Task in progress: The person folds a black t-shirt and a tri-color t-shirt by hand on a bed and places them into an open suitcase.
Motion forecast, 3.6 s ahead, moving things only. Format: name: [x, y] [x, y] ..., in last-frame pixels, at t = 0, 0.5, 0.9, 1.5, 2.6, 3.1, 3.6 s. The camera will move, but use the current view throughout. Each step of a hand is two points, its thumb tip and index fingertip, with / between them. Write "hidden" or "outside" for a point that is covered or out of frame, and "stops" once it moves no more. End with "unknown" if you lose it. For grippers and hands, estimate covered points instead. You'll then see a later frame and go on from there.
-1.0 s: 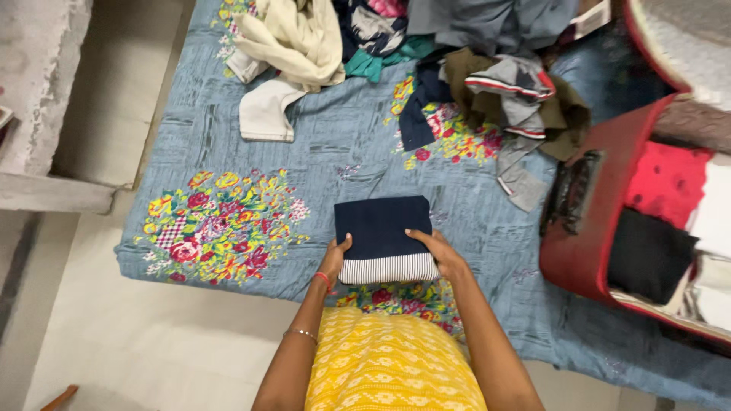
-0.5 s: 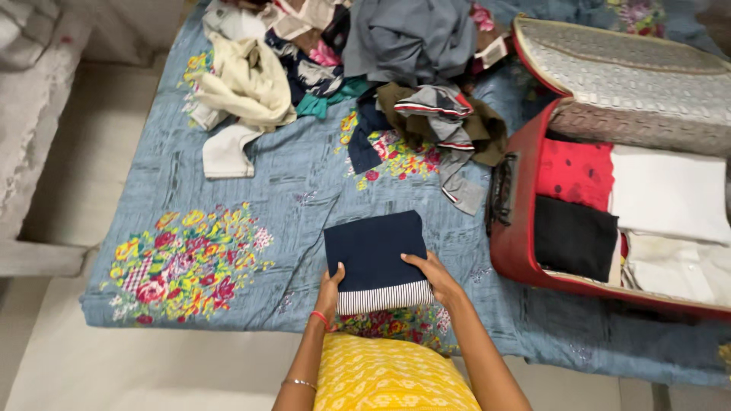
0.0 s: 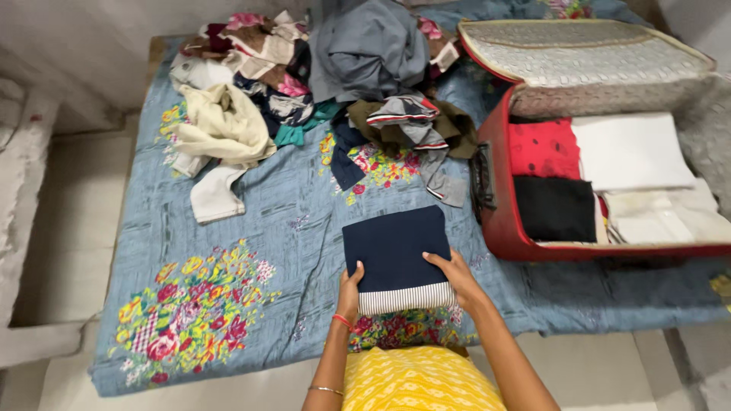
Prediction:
folded navy t-shirt with striped band: [399, 259] [427, 263] [478, 250] [579, 250] [604, 209] [653, 177] [604, 212]
left hand: [360, 263]/[365, 261] [388, 250]/[393, 247] [436, 234]/[439, 230] [535, 234]/[531, 233] [569, 190]/[563, 191] [614, 171]/[607, 171] [585, 219]/[551, 196]
right hand: [425, 256]/[423, 249] [458, 274]/[456, 264] [518, 265]/[515, 253] [632, 268]/[619, 254] [654, 220]/[639, 213] [704, 179]/[682, 174] [635, 221]/[643, 198]

